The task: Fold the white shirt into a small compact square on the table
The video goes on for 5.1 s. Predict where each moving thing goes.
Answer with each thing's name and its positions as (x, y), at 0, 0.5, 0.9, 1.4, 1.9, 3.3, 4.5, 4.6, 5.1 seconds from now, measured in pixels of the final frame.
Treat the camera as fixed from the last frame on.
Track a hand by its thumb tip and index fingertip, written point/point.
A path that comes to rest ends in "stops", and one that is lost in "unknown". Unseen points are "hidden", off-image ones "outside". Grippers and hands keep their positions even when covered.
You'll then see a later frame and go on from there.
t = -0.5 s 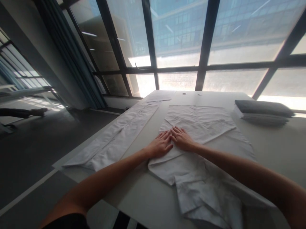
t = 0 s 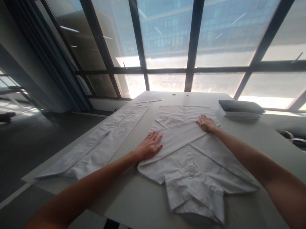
left hand: (162, 145)/(162, 135) (167, 154)/(173, 144) (160, 169)/(169, 155) (154, 129)/(155, 127) (157, 135)/(159, 130) (161, 153)/(166, 147) (162, 142)/(162, 134) stops
right hand: (197, 121)/(198, 117) (170, 133)/(169, 126) (192, 128)/(191, 122) (197, 127)/(196, 122) (197, 126)/(196, 122) (212, 117)/(213, 119) (166, 133)/(164, 126) (162, 138)/(159, 130) (202, 121)/(202, 117)

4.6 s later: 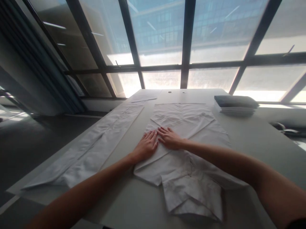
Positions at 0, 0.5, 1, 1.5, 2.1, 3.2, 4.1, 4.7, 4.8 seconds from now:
left hand: (158, 143)/(158, 134) (157, 142)/(157, 134) (161, 148)/(162, 137) (165, 156)/(169, 144) (169, 188)/(182, 168) (171, 167)/(170, 155) (185, 174)/(194, 159) (187, 173)/(194, 158) (187, 168)/(193, 154)
right hand: (158, 138)/(155, 130) (198, 119)/(199, 114) (200, 118)/(199, 114) (198, 126)/(197, 121) (212, 162)/(202, 150) (207, 164)/(206, 156) (193, 179)/(189, 156) (205, 175)/(196, 159) (205, 171)/(196, 156)

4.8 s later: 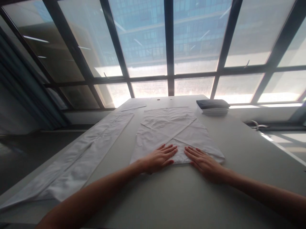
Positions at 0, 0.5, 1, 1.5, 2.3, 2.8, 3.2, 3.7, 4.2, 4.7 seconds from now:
white shirt: (172, 135) (171, 125) (170, 127) (171, 126) (171, 126) (171, 126) (171, 126) (169, 126) (163, 126) (163, 126)
left hand: (175, 162)/(180, 150) (173, 147)/(178, 139) (173, 151)/(178, 139) (168, 134)/(172, 133) (171, 149)/(177, 140) stops
right hand: (190, 163)/(183, 152) (186, 145)/(180, 138) (176, 147)/(175, 137) (195, 142)/(190, 136) (190, 144)/(189, 147) (207, 129)/(207, 126) (201, 125)/(202, 126) (191, 121)/(188, 120) (178, 128)/(175, 122) (179, 130)/(176, 126)

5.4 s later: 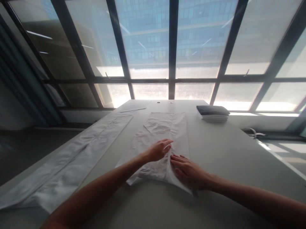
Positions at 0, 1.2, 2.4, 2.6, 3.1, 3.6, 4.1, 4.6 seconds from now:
left hand: (170, 146)/(174, 141) (173, 155)/(176, 146) (169, 149)/(173, 141) stops
right hand: (175, 172)/(166, 161) (181, 119)/(182, 116) (176, 178)/(168, 158) (178, 192)/(167, 168) (177, 172)/(167, 162) (181, 147)/(177, 139) (183, 127)/(182, 123) (182, 126)/(181, 122)

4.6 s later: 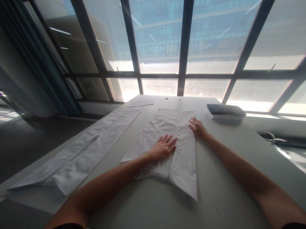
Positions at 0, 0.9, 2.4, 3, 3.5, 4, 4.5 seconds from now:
white shirt: (169, 140) (168, 141) (174, 141) stops
left hand: (177, 147)/(177, 139) (156, 144)/(159, 136) (166, 139)/(172, 131) (171, 149)/(175, 141) (174, 147)/(178, 142) (179, 157)/(184, 156) (167, 171)/(176, 157)
right hand: (190, 125)/(188, 121) (177, 133)/(177, 127) stops

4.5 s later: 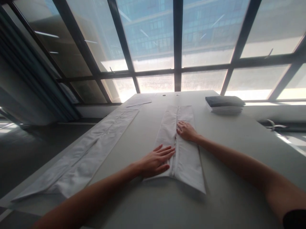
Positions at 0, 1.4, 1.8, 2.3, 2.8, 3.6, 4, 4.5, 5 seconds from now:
white shirt: (176, 137) (188, 134) (186, 135) (186, 135) (184, 131) stops
left hand: (170, 168)/(177, 153) (185, 137)/(183, 129) (170, 127)/(171, 122) (155, 123)/(153, 119) (151, 138)/(147, 138) (158, 124)/(158, 121) (149, 125)/(147, 122) (184, 127)/(184, 122) (163, 122)/(161, 119)
right hand: (177, 129)/(176, 124) (186, 122)/(183, 121) (174, 132)/(175, 126) (175, 139)/(171, 133) (186, 129)/(184, 121) (190, 126)/(190, 121) stops

